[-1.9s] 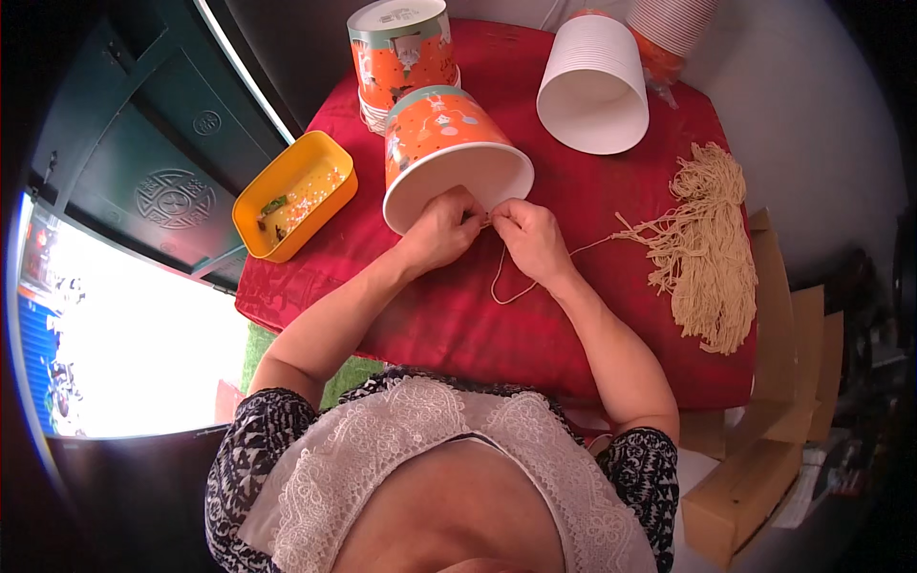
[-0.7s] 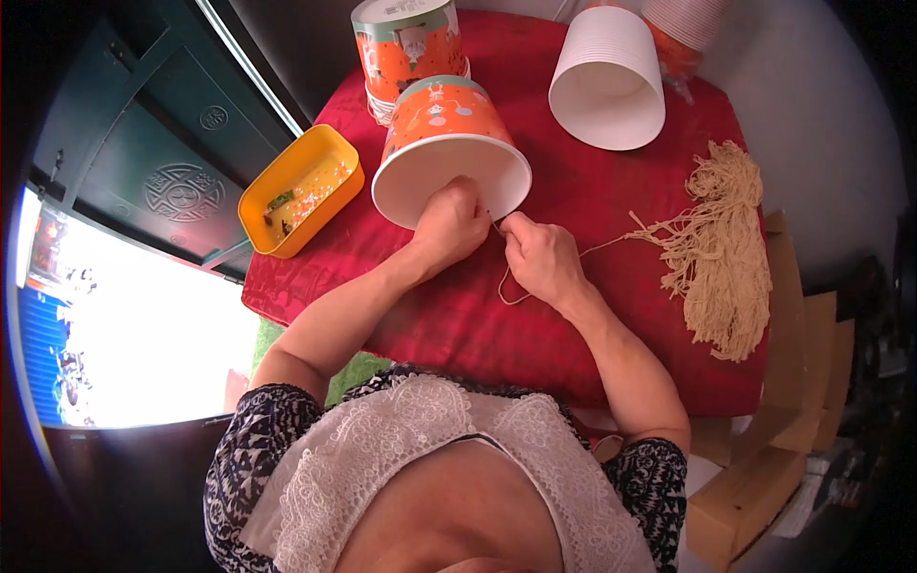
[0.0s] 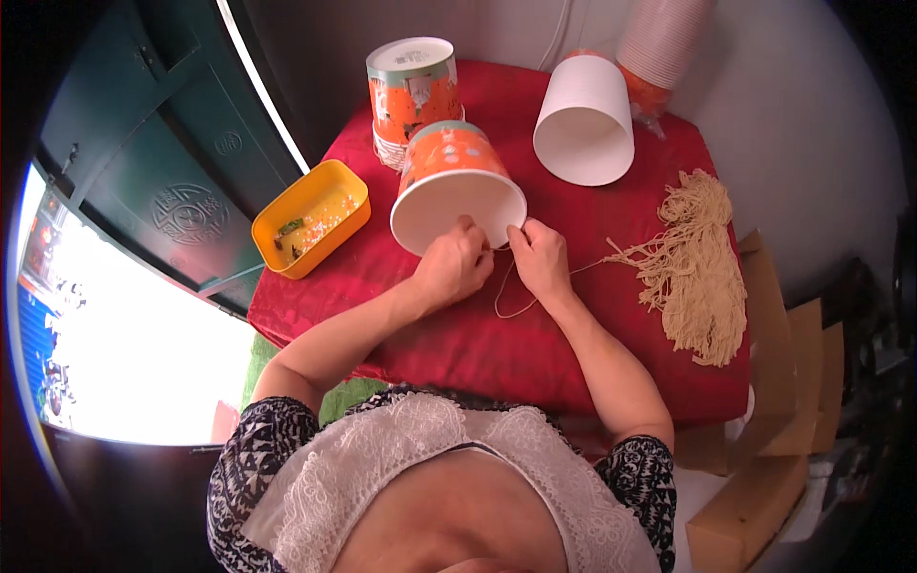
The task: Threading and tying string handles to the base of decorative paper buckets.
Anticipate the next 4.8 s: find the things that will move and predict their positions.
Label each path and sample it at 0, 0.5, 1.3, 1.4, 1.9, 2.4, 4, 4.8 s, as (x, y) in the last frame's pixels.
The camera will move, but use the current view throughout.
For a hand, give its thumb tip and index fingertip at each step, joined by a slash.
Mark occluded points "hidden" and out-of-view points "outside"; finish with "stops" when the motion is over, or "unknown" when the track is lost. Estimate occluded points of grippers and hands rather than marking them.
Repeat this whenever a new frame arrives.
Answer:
orange patterned paper bucket: (456, 183) (447, 235) (455, 204) (455, 209) (488, 229) stops
piece of beige string: (510, 315) (581, 269) (516, 254) (522, 259) (536, 261) (552, 252) (534, 238) (530, 241)
left hand: (484, 256)/(481, 244) (451, 286)/(463, 204) (388, 174)/(386, 175) (386, 177)/(383, 179) (400, 202)/(393, 182) (527, 328)/(521, 295) (483, 236)/(478, 233) (490, 245)/(485, 240)
right hand: (508, 226)/(522, 240) (494, 241)/(490, 230) (548, 343)/(554, 343) (548, 353)/(553, 351) (603, 305)/(574, 328) (619, 279)/(595, 295) (558, 292)/(564, 296) (549, 294)/(555, 298)

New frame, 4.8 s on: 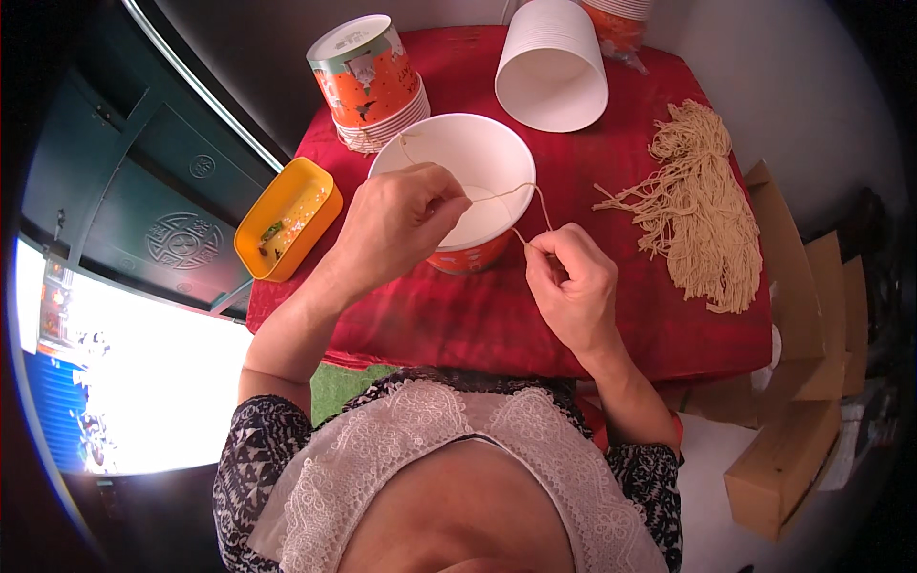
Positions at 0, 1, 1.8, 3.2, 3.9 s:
left hand: (457, 206)/(452, 202) (469, 205)/(464, 201) (488, 225)/(499, 217) (488, 225)/(499, 214) unknown
right hand: (537, 249)/(543, 252) (524, 241)/(532, 238) (516, 235)/(524, 235) (521, 237)/(530, 242) (516, 240)/(530, 249)

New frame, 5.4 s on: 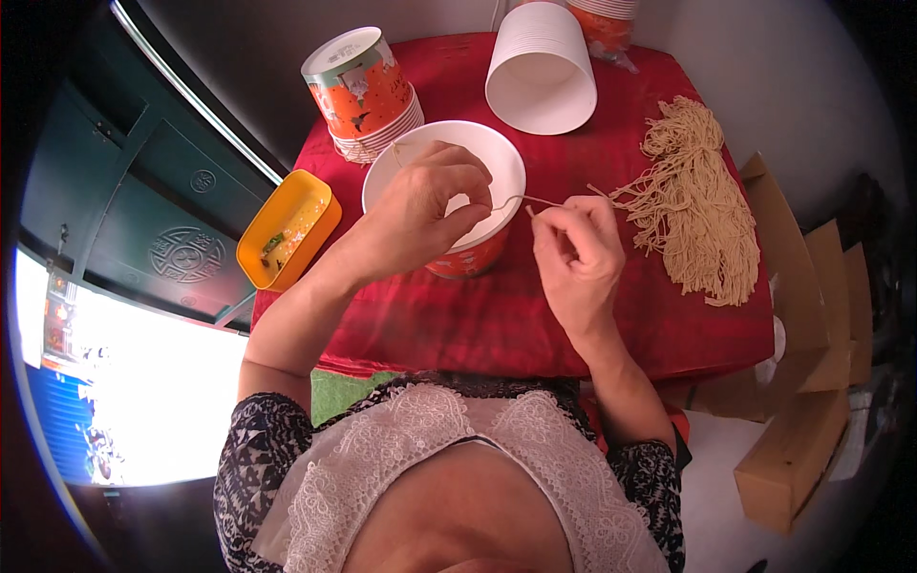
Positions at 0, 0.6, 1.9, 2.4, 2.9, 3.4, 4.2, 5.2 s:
orange patterned paper bucket: (449, 198) (449, 198) (445, 195) (415, 170) (419, 161) stops
piece of beige string: (504, 203) (502, 200) (496, 197) (393, 182) (415, 186) (391, 182) (387, 187) (428, 257)
left hand: (480, 213)/(476, 207) (473, 217)/(471, 211) (474, 218)/(471, 220) (451, 234)/(450, 228) (442, 226)/(438, 224) (462, 214)/(465, 216) (471, 225)/(471, 212) (469, 222)/(468, 217)
right hand: (542, 223)/(546, 221) (517, 246)/(524, 244) (527, 186)/(537, 217) (499, 182)/(511, 213) (481, 185)/(481, 206) (481, 194)/(493, 209) (451, 231)/(444, 225) (480, 209)/(481, 199)

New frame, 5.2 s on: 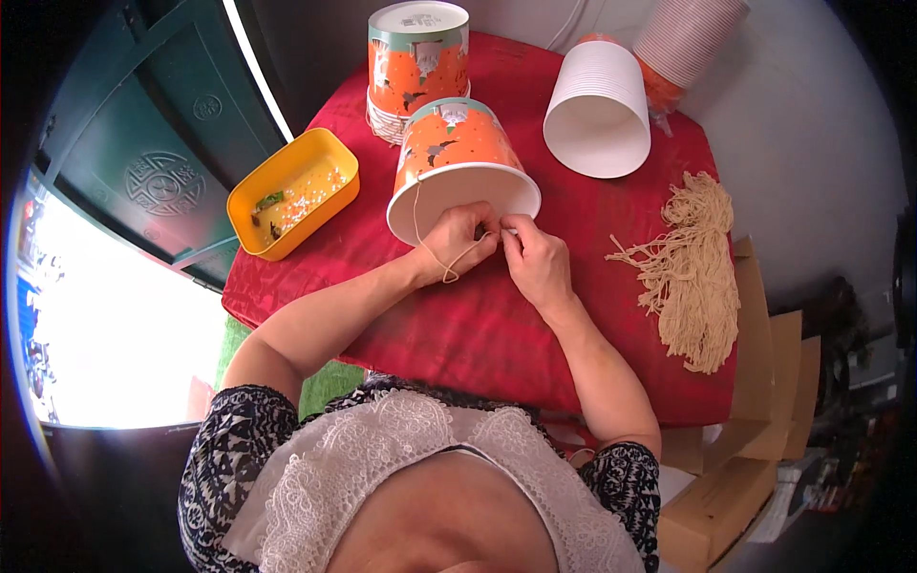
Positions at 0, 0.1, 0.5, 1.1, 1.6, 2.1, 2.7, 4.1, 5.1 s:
piece of beige string: (440, 264) (440, 263) (452, 247) (449, 258) (464, 273) (456, 270) (451, 273) (476, 265) (477, 267)
right hand: (506, 231)/(509, 221) (506, 231)/(510, 224) (505, 236)/(510, 234) (511, 222)/(512, 216) (508, 231)/(507, 218) (514, 228)/(509, 212) (507, 236)/(509, 229) (507, 252)/(507, 244) (514, 235)/(515, 237)

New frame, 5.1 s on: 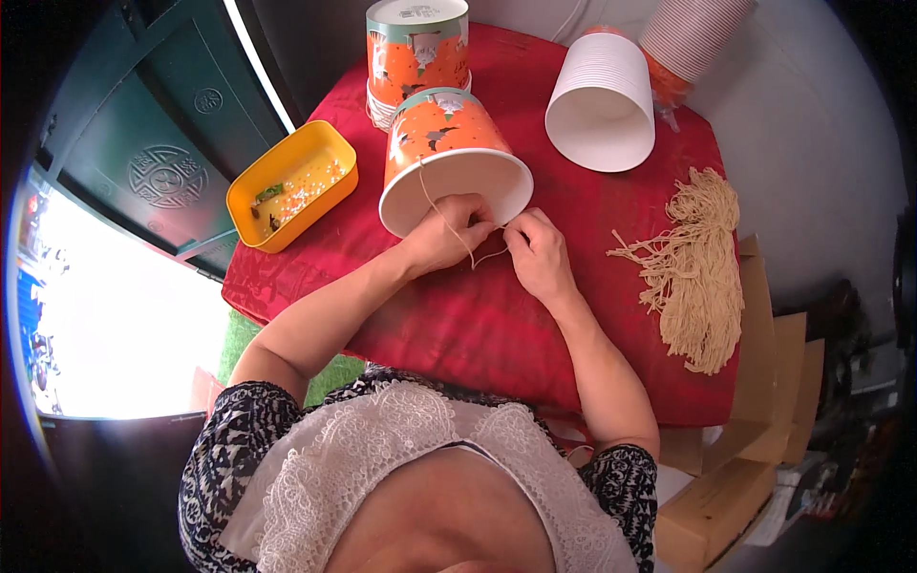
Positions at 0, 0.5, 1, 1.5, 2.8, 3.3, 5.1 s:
right hand: (511, 228)/(511, 230) (517, 226)/(524, 227) (499, 235)/(500, 220) (496, 242)/(498, 226) (494, 225)/(499, 223) (497, 222)/(500, 221) (494, 236)/(498, 236)

